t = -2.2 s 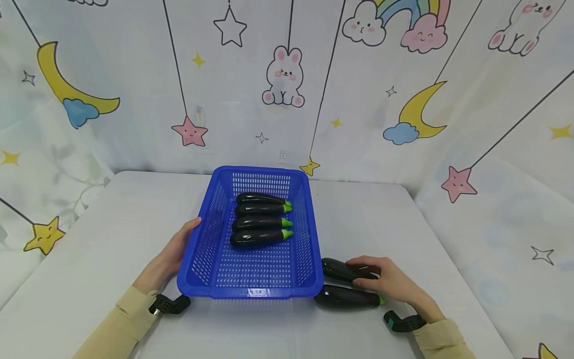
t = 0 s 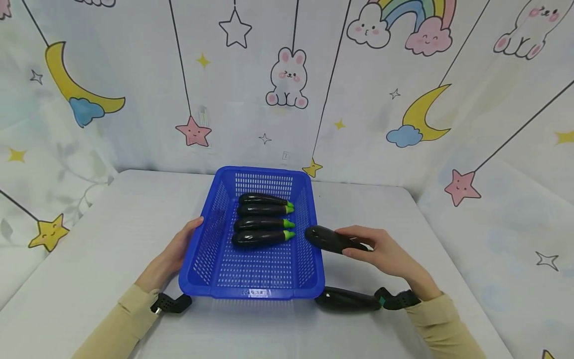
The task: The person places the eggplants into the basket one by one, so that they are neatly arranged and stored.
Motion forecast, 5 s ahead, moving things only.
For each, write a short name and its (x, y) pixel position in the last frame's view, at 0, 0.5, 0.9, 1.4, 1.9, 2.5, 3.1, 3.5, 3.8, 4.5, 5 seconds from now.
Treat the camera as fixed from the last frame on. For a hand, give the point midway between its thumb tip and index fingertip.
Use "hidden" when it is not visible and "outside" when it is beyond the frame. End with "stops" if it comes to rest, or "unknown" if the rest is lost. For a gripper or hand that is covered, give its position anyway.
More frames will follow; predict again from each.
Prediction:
dark purple eggplant: (337, 241) (329, 240) (322, 239) (313, 237) (294, 236) (270, 224) (248, 232) (247, 241) (248, 251) (258, 253) (257, 253)
right hand: (343, 244) (335, 242) (327, 241) (316, 239) (298, 237) (274, 225) (252, 230) (251, 240) (252, 251) (261, 255) (262, 253)

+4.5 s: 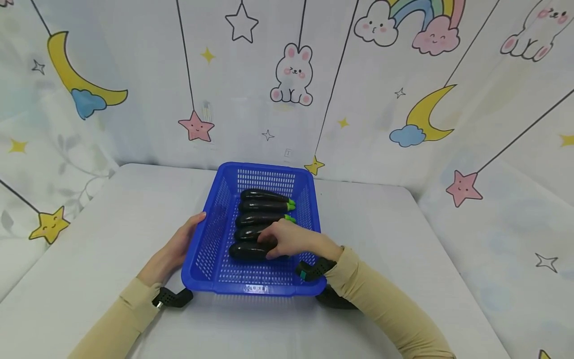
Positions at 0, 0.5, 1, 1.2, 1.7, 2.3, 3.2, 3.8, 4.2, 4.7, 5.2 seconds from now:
dark purple eggplant: (260, 250) (260, 250) (261, 258) (266, 263) stops
right hand: (263, 252) (264, 250) (263, 246) (265, 243) (276, 239) (305, 244) (343, 265) (351, 284) (345, 292) stops

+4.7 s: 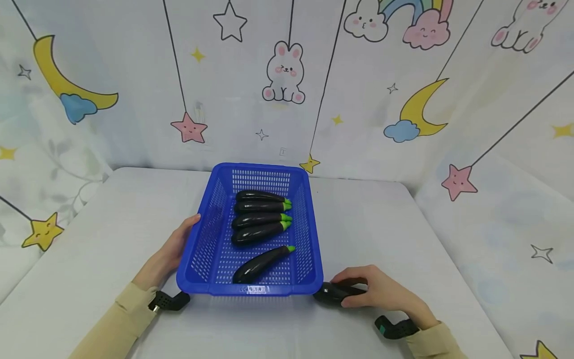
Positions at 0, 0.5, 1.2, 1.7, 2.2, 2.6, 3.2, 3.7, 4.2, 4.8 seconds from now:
dark purple eggplant: (345, 294) (345, 294) (349, 287) (354, 275) (355, 275) (332, 265) (281, 242) (259, 234) (253, 237) (254, 246)
right hand: (340, 293) (339, 293) (344, 288) (351, 276) (354, 277) (329, 268) (279, 245) (255, 236) (246, 240) (247, 248)

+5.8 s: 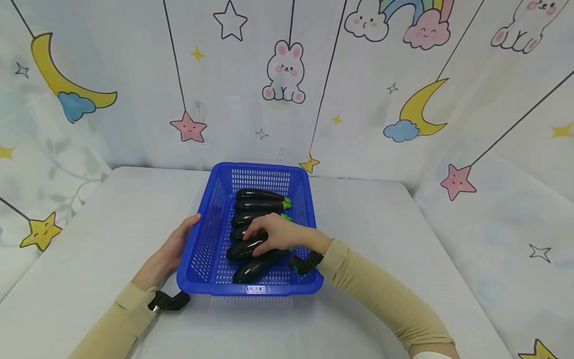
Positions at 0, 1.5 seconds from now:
right hand: (249, 249) (269, 227)

